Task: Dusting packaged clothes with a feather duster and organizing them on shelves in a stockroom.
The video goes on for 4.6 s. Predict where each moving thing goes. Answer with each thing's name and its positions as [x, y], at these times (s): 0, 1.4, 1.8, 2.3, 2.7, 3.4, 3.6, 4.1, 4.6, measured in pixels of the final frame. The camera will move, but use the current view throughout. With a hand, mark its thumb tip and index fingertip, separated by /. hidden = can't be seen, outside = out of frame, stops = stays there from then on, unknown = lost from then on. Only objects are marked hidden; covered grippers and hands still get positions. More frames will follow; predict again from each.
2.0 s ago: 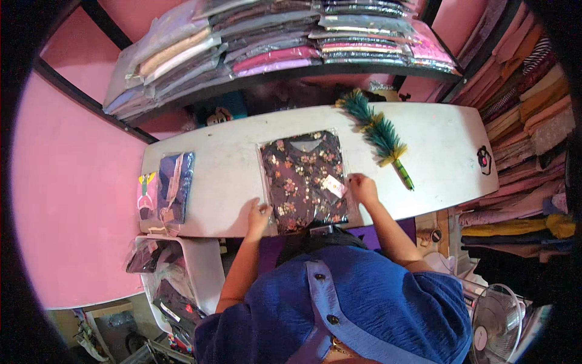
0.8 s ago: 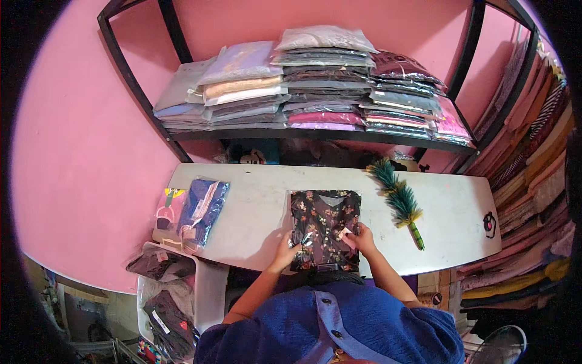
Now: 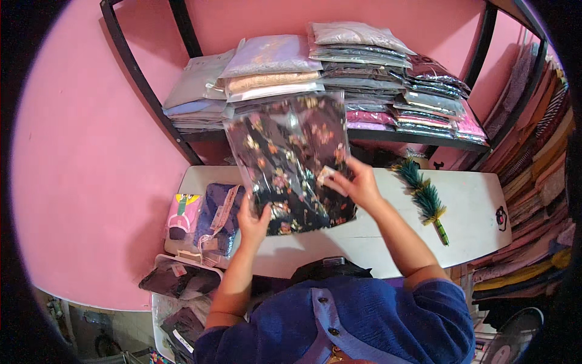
dark floral garment in clear bag: [291, 164] [275, 44] [277, 44] [273, 43] [274, 40] [270, 43] [274, 43] [265, 46] [268, 43]
white garment in frosted bag: [357, 36] [357, 36] [357, 36] [364, 35] [353, 17] [363, 34] [363, 33] [360, 36] [361, 38]
left hand: [266, 205]/[251, 186] [240, 65]/[255, 49] [238, 67]/[257, 53] [278, 64]/[287, 38] [267, 44]/[270, 30] [292, 64]/[305, 40] [271, 68]/[279, 42] [299, 64]/[301, 42] [289, 47]/[291, 40]
right hand: [330, 175]/[334, 155] [327, 58]/[318, 35] [328, 51]/[320, 35] [325, 37]/[321, 34] [374, 9]/[368, 7] [322, 37]/[320, 33] [314, 43]/[308, 33] [317, 59]/[312, 41] [341, 19]/[343, 18]

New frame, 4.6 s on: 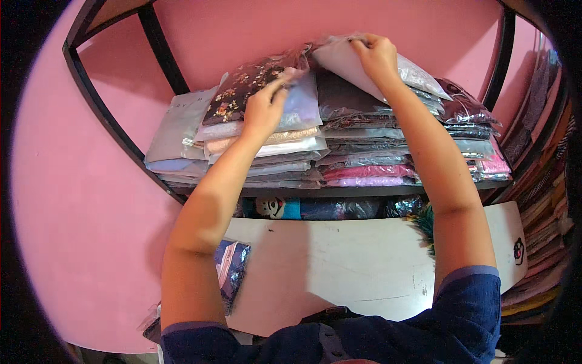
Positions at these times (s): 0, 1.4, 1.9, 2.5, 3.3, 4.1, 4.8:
dark floral garment in clear bag: [255, 84] [267, 98] [264, 89] [260, 92] stops
white garment in frosted bag: [377, 67] [388, 74] [377, 65] [374, 65] [376, 68] [368, 65] [359, 52]
left hand: [283, 87]/[286, 76] [303, 67]/[306, 63] [208, 125]/[220, 101] [199, 137]/[208, 121] [231, 119]/[234, 108] [312, 96]/[313, 91] [236, 282]/[235, 273]
right hand: [351, 42]/[352, 40] [352, 45]/[353, 45] [306, 92]/[305, 80] [315, 111]/[306, 103] [346, 74]/[345, 67] [416, 107]/[419, 103] [406, 249]/[407, 237]

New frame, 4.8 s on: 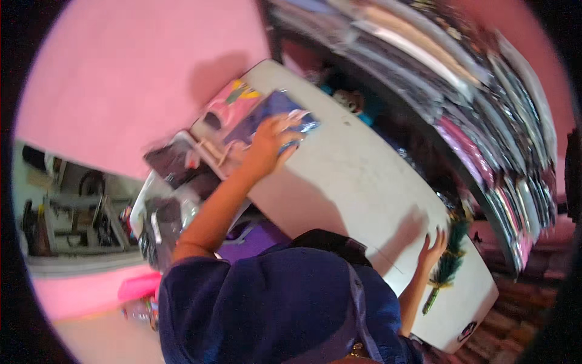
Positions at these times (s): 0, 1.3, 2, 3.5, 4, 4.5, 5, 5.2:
black PLAY shirt in clear bag: [162, 232] [157, 241] [154, 234] [356, 211] stops
green feather duster: [449, 259] [449, 259] [449, 259] [393, 225] [371, 215] [360, 211] [327, 215] [378, 205]
left hand: [292, 148]/[299, 138] [196, 236]/[174, 220] [153, 233]/[149, 222] [310, 188]/[309, 168] [301, 185]/[301, 183] [302, 215]/[308, 215] [277, 193]/[281, 189] [291, 202]/[294, 192]
right hand: [429, 235]/[438, 227] [413, 246]/[423, 240] [411, 256]/[417, 247] [378, 279]/[387, 269] [364, 275]/[374, 266] [353, 271]/[364, 261] [344, 275]/[352, 261] [361, 267]/[372, 255]

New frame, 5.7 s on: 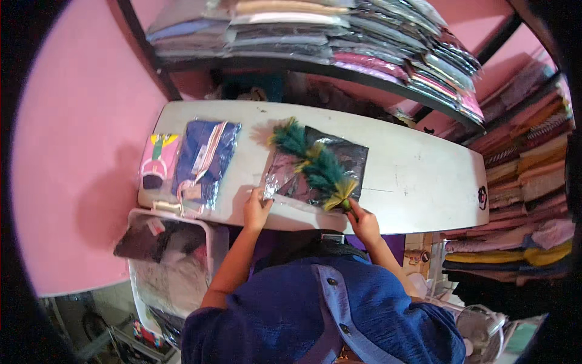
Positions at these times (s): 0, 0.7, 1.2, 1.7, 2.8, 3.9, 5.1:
green feather duster: [316, 166] [330, 150] [348, 138] [367, 143] [340, 175] [325, 189] [405, 156]
left hand: [270, 200]/[262, 190] [256, 205]/[257, 198] [274, 183]/[277, 175] [299, 162]/[292, 136] [269, 210]/[272, 201] [265, 217]/[270, 203] [258, 160]/[255, 146]
right hand: [348, 216]/[349, 200] [358, 196]/[359, 181] [366, 186]/[370, 171] [377, 195]/[383, 182] [375, 220]/[375, 204] [369, 214]/[367, 198] [383, 179]/[391, 170]

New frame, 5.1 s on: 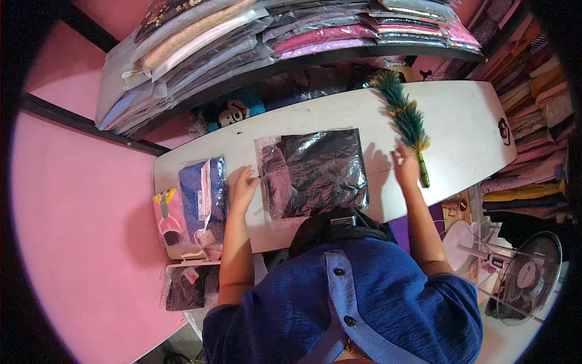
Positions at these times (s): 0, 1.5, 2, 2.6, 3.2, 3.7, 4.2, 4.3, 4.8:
black PLAY shirt in clear bag: [313, 174] [313, 174] [328, 166] stops
green feather duster: [406, 121] [400, 119] [351, 178] [346, 154] [360, 138] [347, 143] [326, 214] [327, 205] [333, 188]
left hand: [256, 181]/[249, 168] [266, 188]/[262, 182] [268, 148]/[277, 153] [271, 141]/[268, 130] [273, 212]/[276, 209] [296, 223]/[296, 222] [279, 231]/[279, 227] [269, 236]/[269, 231] [288, 227]/[275, 217]
right hand: [389, 154]/[395, 141] [412, 170]/[416, 156] [407, 199]/[404, 186] [394, 192]/[390, 175] [400, 175]/[398, 158] [390, 178]/[384, 162] [382, 203]/[373, 191] [383, 207]/[374, 195] [392, 193]/[383, 179]

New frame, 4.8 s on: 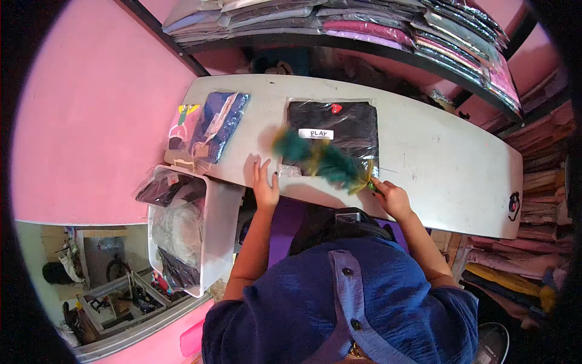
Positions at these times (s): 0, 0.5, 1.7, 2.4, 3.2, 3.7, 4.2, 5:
black PLAY shirt in clear bag: [331, 139] [330, 138] [330, 136] [328, 139] [314, 135] [318, 138] [335, 139] [332, 134]
green feather duster: [326, 160] [337, 130] [352, 142] [384, 154] [415, 147] [427, 159] [418, 159] [376, 120]
left hand: [271, 175]/[265, 160] [296, 168]/[295, 147] [293, 169]/[291, 149] [274, 171]/[274, 170] [306, 146]/[301, 128] [278, 105]/[272, 104] [327, 95]/[323, 88] [299, 175]/[300, 178]
right hand: [377, 193]/[374, 176] [372, 176]/[372, 158] [385, 193]/[388, 178] [414, 204]/[417, 189] [416, 204]/[424, 192] [420, 214]/[428, 202] [410, 215]/[420, 205] [397, 179]/[402, 164]

